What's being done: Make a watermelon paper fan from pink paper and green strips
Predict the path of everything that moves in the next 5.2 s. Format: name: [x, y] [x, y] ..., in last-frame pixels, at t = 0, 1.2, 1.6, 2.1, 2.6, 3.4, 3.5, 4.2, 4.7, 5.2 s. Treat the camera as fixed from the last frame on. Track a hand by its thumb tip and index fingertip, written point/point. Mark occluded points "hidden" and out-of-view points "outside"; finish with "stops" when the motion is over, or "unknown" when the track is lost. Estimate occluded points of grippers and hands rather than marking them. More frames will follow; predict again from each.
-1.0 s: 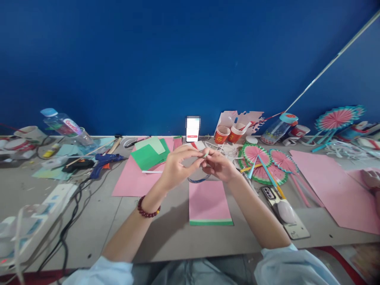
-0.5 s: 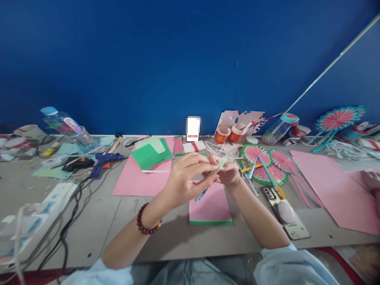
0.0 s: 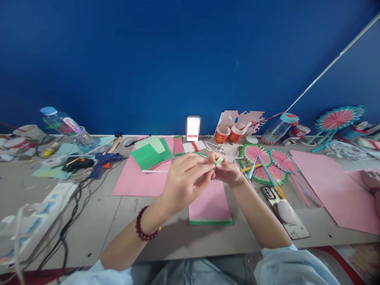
roll of white double-sided tape: hidden [206, 176] [204, 173] [202, 170] [201, 167] [202, 175] [202, 175] [201, 178] [202, 182] [204, 181]
small light green paper strip: [219, 161] [209, 158] [209, 158] [199, 153] [198, 153] [197, 151] [197, 151] [201, 152] stops
left hand: [211, 170]/[217, 171] [205, 165]/[210, 164] [205, 163]/[209, 161] [197, 154]/[201, 156] [195, 152]/[197, 150] [190, 153]/[194, 153] [189, 152]/[193, 153] [198, 156]/[201, 153] [197, 157]/[205, 155] [197, 156]/[204, 155]
right hand: [216, 165]/[214, 166] [208, 160]/[207, 162] [206, 158]/[205, 160] [201, 157]/[200, 155] [200, 154]/[200, 153] [201, 153]/[202, 158] [201, 154]/[202, 159] [205, 152]/[205, 157] [207, 156]/[206, 159] [207, 155]/[207, 158]

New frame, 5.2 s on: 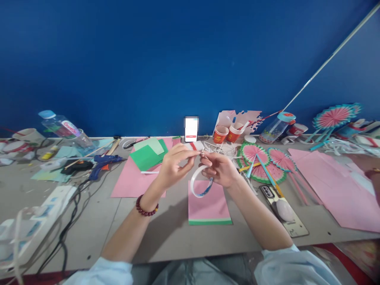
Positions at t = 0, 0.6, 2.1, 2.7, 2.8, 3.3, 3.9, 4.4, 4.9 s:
roll of white double-sided tape: [202, 181] [203, 179] [205, 175] [207, 172] [205, 171] [205, 160] [208, 166] [204, 165] [206, 174]
small light green paper strip: [199, 154] [201, 152] [202, 155] [200, 154] [199, 154] [197, 152] [200, 155] [196, 169] [197, 157]
left hand: [194, 157]/[201, 155] [196, 156]/[202, 152] [195, 158]/[201, 153] [192, 154]/[195, 149] [191, 152]/[194, 148] [195, 153]/[193, 153] [204, 161]/[201, 155] [199, 154]/[197, 156] [190, 149]/[189, 148]
right hand: [205, 155]/[204, 158] [207, 152]/[206, 154] [211, 148]/[209, 151] [216, 145]/[216, 149] [214, 146]/[215, 149] [202, 152]/[209, 146] [202, 155]/[210, 146] [200, 157]/[204, 149] [199, 163]/[199, 163]

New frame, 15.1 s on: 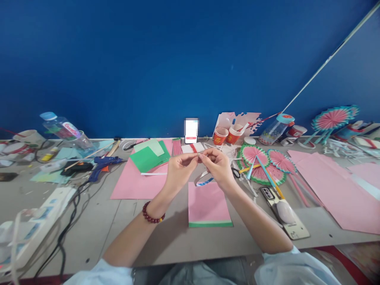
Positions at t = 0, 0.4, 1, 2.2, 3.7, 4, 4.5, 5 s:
left hand: [200, 158]/[202, 158] [199, 158]/[202, 157] [195, 152]/[197, 155] [197, 153]/[198, 155] [196, 153]/[197, 156] [196, 153]/[197, 156] [195, 152]/[196, 158] [198, 153]/[196, 156]

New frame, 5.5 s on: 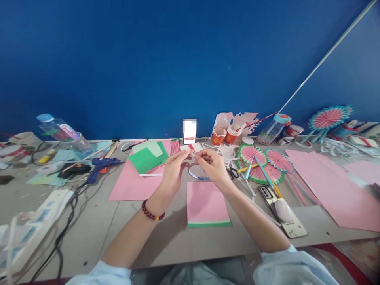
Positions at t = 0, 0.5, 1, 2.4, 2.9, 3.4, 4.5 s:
right hand: [195, 156]/[197, 159] [196, 155]/[198, 158] [196, 155]/[198, 157] [195, 156]/[196, 159] [194, 157]/[195, 160] [196, 156]/[197, 158] [198, 154]/[203, 154]

